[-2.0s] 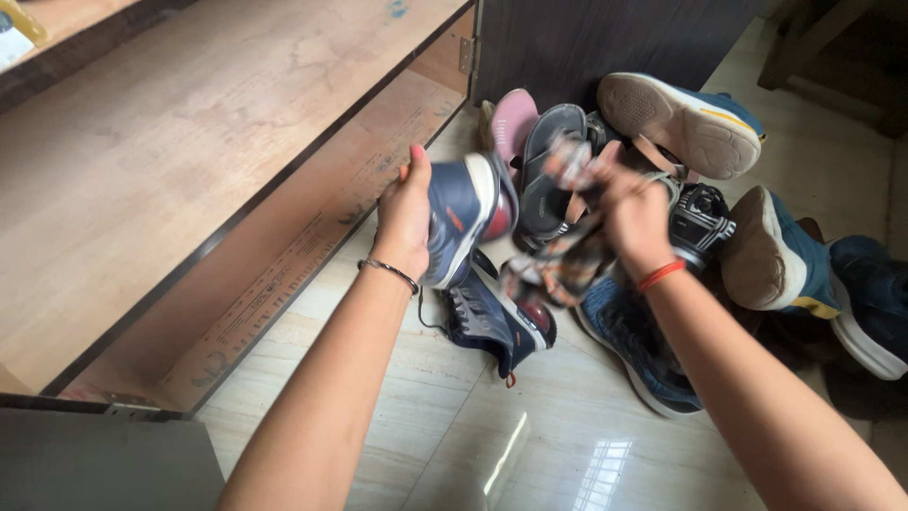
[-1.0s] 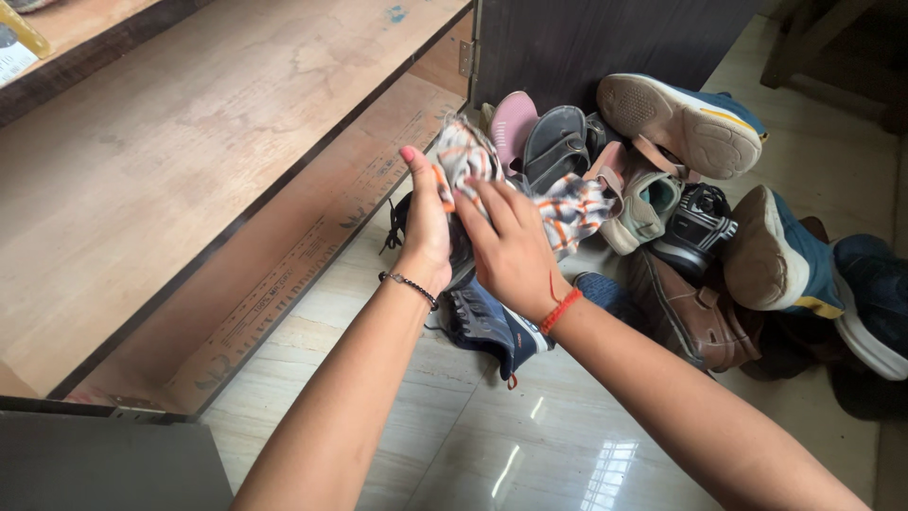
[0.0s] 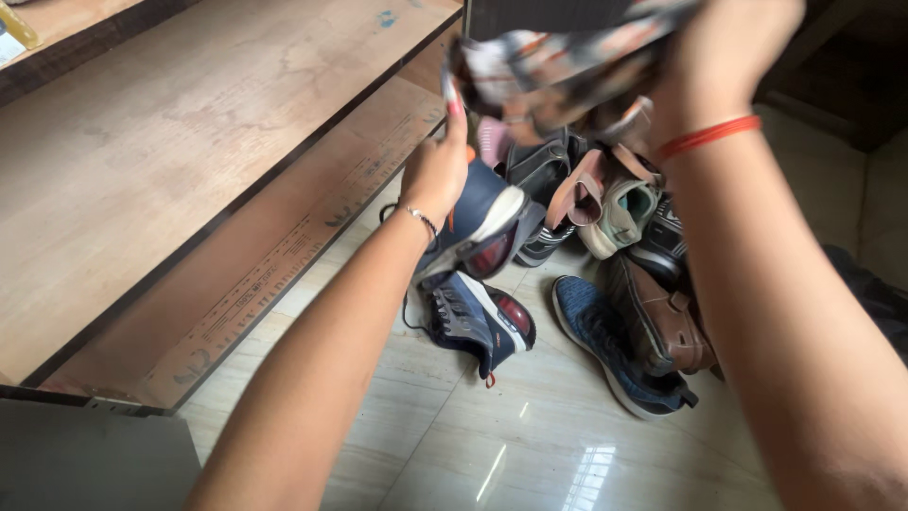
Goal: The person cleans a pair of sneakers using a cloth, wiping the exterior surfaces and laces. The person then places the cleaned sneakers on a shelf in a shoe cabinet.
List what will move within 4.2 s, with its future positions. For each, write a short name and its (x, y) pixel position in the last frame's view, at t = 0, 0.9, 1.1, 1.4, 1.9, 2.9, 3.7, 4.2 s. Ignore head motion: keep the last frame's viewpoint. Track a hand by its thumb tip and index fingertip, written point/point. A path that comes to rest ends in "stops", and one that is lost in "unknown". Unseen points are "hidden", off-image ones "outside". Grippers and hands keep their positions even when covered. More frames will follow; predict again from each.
navy and white sneaker: (475, 220) (516, 226) (505, 198) (511, 189) (540, 156) (535, 120) (495, 122) (491, 131)
orange, white and grey checked cloth: (560, 78) (588, 253) (551, 302) (557, 297) (568, 256) (610, 32) (580, 64) (584, 40)
left hand: (457, 103)/(473, 160) (578, 351)/(542, 326) (554, 337)/(525, 313) (531, 329)/(502, 289) (494, 209)/(493, 113) (526, 84)/(532, 68) (492, 93)/(498, 86) (514, 95)/(520, 89)
right hand: outside/(663, 12) (596, 166)/(558, 202) (558, 194)/(519, 227) (547, 212)/(525, 220) (563, 174)/(559, 159) (646, 146)/(622, 83) (627, 179)/(600, 109) (622, 128)/(595, 47)

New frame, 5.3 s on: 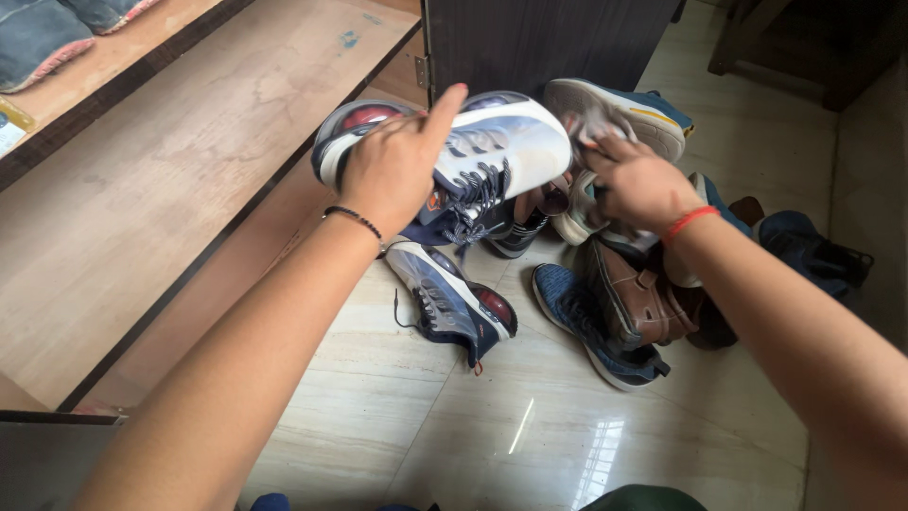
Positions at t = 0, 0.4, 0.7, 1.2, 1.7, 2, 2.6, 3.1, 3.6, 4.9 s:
navy and white sneaker: (454, 159) (475, 165) (458, 172) (465, 183) (456, 204) (471, 223) (469, 216) (474, 251) (466, 257) (428, 230)
orange, white and grey checked cloth: (603, 149) (551, 132) (528, 121) (470, 116) (431, 76) (492, 160) (448, 113) (510, 177) (518, 218) (491, 220)
left hand: (418, 145)/(452, 89) (424, 157)/(439, 55) (415, 170)/(419, 66) (441, 174)/(457, 146) (482, 244)/(484, 224) (489, 240)/(491, 224) (485, 250)/(485, 231) (487, 287)/(488, 267) (480, 292)/(476, 275) (447, 257)/(447, 242)
right hand: (619, 190)/(584, 146) (528, 191)/(505, 126) (556, 202)/(528, 159) (524, 201)/(491, 156) (505, 138)/(445, 93) (537, 195)/(492, 175) (489, 161)/(434, 121) (539, 203)/(506, 180) (462, 171)/(462, 128) (569, 191)/(563, 164)

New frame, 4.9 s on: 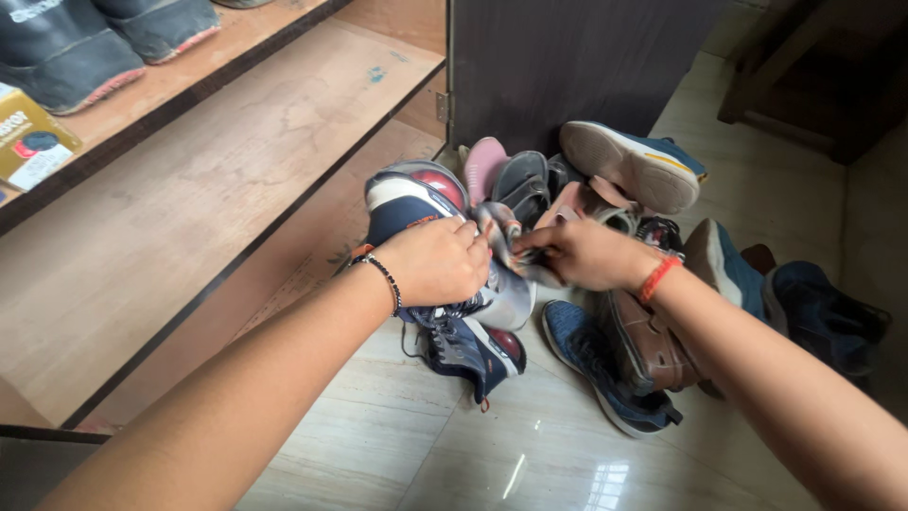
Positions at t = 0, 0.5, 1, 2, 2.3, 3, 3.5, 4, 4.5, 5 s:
navy and white sneaker: (447, 244) (440, 229) (426, 223) (435, 211) (427, 216) (417, 221) (475, 242) (484, 238) (494, 108) outside
orange, white and grey checked cloth: (508, 238) (805, 55) (629, 198) (479, 264) (508, 208) (473, 300) (500, 316) (514, 322) (579, 203) (629, 100)
left hand: (465, 272)/(465, 257) (422, 216)/(430, 206) (378, 214)/(397, 188) (394, 226)/(396, 208) (393, 228)/(397, 208) (385, 230)/(390, 214) (479, 237)/(470, 214) (499, 64)/(481, 63) outside (538, 59)/outside
right hand: (585, 214)/(580, 188) (816, 73)/(827, 66) (667, 183)/(654, 160) (485, 251)/(474, 234) (526, 213)/(525, 182) (478, 256)/(457, 249) (498, 252)/(493, 257) (511, 245)/(509, 243) (545, 84)/(546, 105) outside

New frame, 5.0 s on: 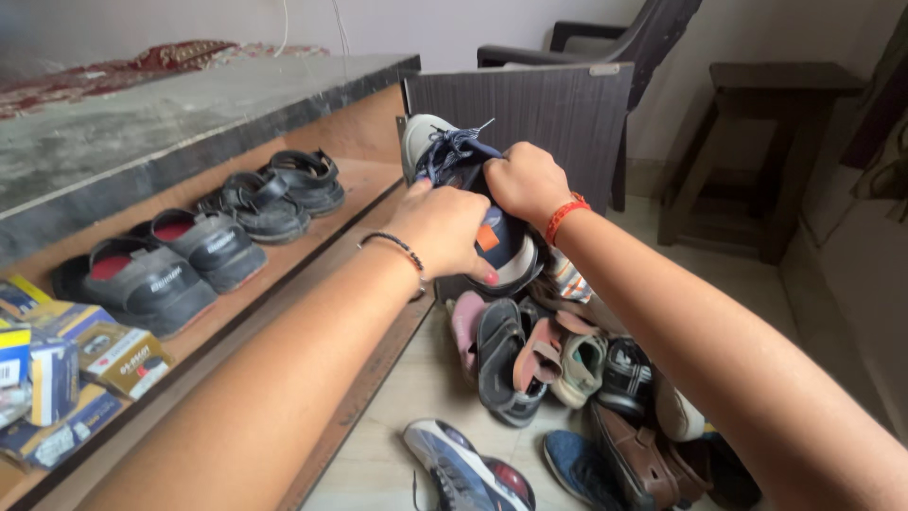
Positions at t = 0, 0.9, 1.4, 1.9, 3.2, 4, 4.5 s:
navy and white sneaker: (471, 196) (445, 418) (442, 409) (446, 410) (433, 416) (446, 415) (442, 393)
orange, white and grey checked cloth: (565, 277) (454, 358) (472, 389) (515, 330) (457, 371) (443, 343) (478, 419)
left hand: (491, 273)/(480, 226) (441, 366)/(450, 364) (416, 367)/(419, 379) (425, 365)/(435, 374) (406, 349)/(436, 351) (426, 353)/(449, 360) (400, 353)/(424, 356)
right hand: (495, 164)/(505, 179) (462, 401)/(449, 359) (485, 438)/(457, 424) (515, 346)/(513, 311) (466, 431)/(450, 389) (469, 370)/(447, 341) (499, 442)/(479, 426)

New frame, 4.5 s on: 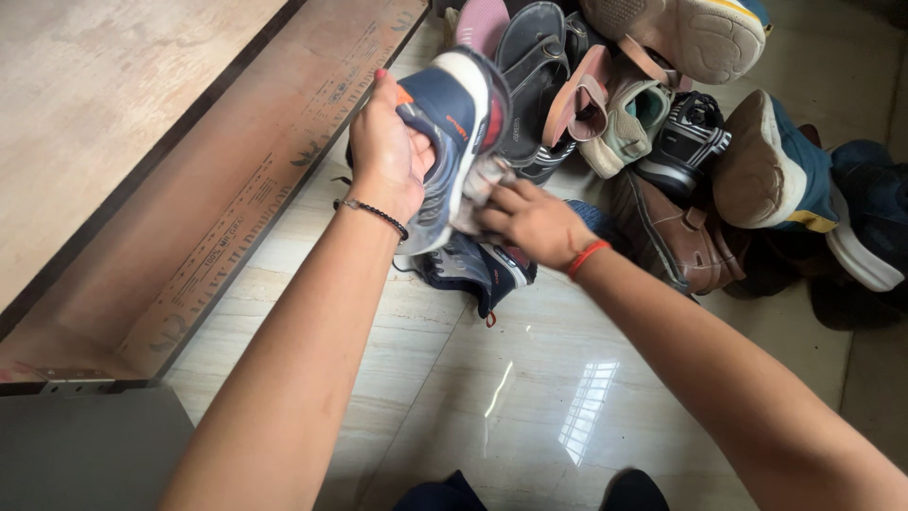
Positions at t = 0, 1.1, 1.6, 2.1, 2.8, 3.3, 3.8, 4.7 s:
navy and white sneaker: (443, 149) (469, 200) (465, 184) (463, 188) (479, 190) (439, 155) (451, 147) (453, 174)
orange, white and grey checked cloth: (485, 192) (538, 258) (490, 81) (472, 108) (532, 169) (526, 259) (504, 250) (487, 107)
left hand: (379, 71)/(418, 86) (506, 105)/(470, 149) (456, 55)/(464, 108) (425, 46)/(456, 104) (508, 76)/(466, 135) (545, 254)/(499, 233) (448, 199)/(415, 114) (450, 168)/(466, 146)
right hand: (509, 223)/(486, 201) (522, 217)/(507, 198) (518, 120)/(498, 80) (508, 159)/(487, 156) (529, 168)/(523, 138) (480, 168)/(482, 188) (483, 150)/(494, 163) (469, 129)/(472, 93)

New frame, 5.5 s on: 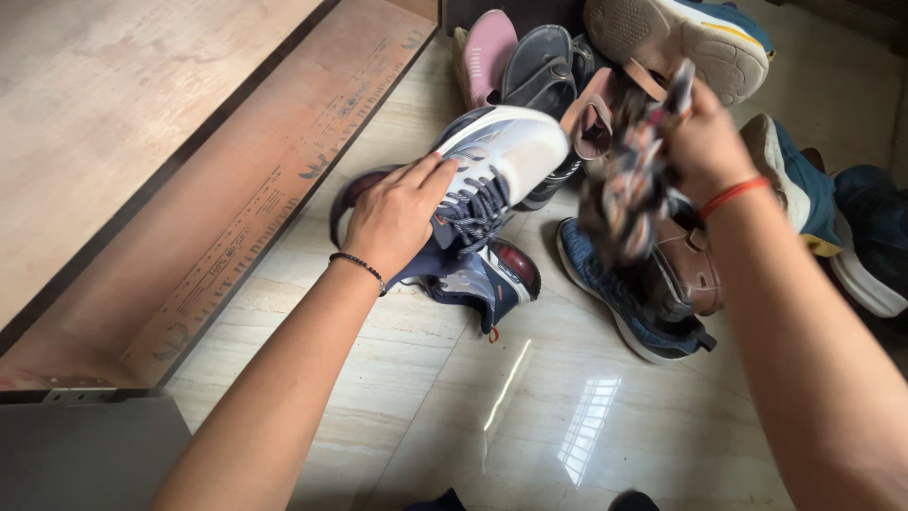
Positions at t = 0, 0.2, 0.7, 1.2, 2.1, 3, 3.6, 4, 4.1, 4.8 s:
navy and white sneaker: (454, 192) (440, 207) (428, 217) (429, 196) (422, 175) (383, 197) (355, 281) (366, 288) stops
navy and white sneaker: (480, 277) (480, 277) (480, 277) (480, 277) (480, 277) (480, 277) (480, 277) (455, 238) (476, 242) (429, 170)
orange, white and grey checked cloth: (636, 170) (604, 80) (486, 132) (556, 137) (572, 157) (526, 207) (499, 216) (506, 206) (519, 197) (496, 133)
left hand: (419, 198)/(449, 162) (415, 204)/(443, 168) (451, 207)/(467, 182) (438, 200)/(454, 174) (389, 179)/(420, 144) (335, 193)/(342, 163) (335, 278)/(333, 265) (372, 227)/(366, 202) (401, 219)/(376, 203) (422, 195)/(423, 173)
right hand: (653, 116)/(665, 87) (668, 20)/(656, 5) (487, 177)/(482, 134) (569, 184)/(550, 154) (608, 182)/(607, 165) (565, 200)/(551, 188) (454, 280)/(490, 233) (488, 261)/(484, 232) (507, 236)/(510, 221) (466, 197)/(473, 158)

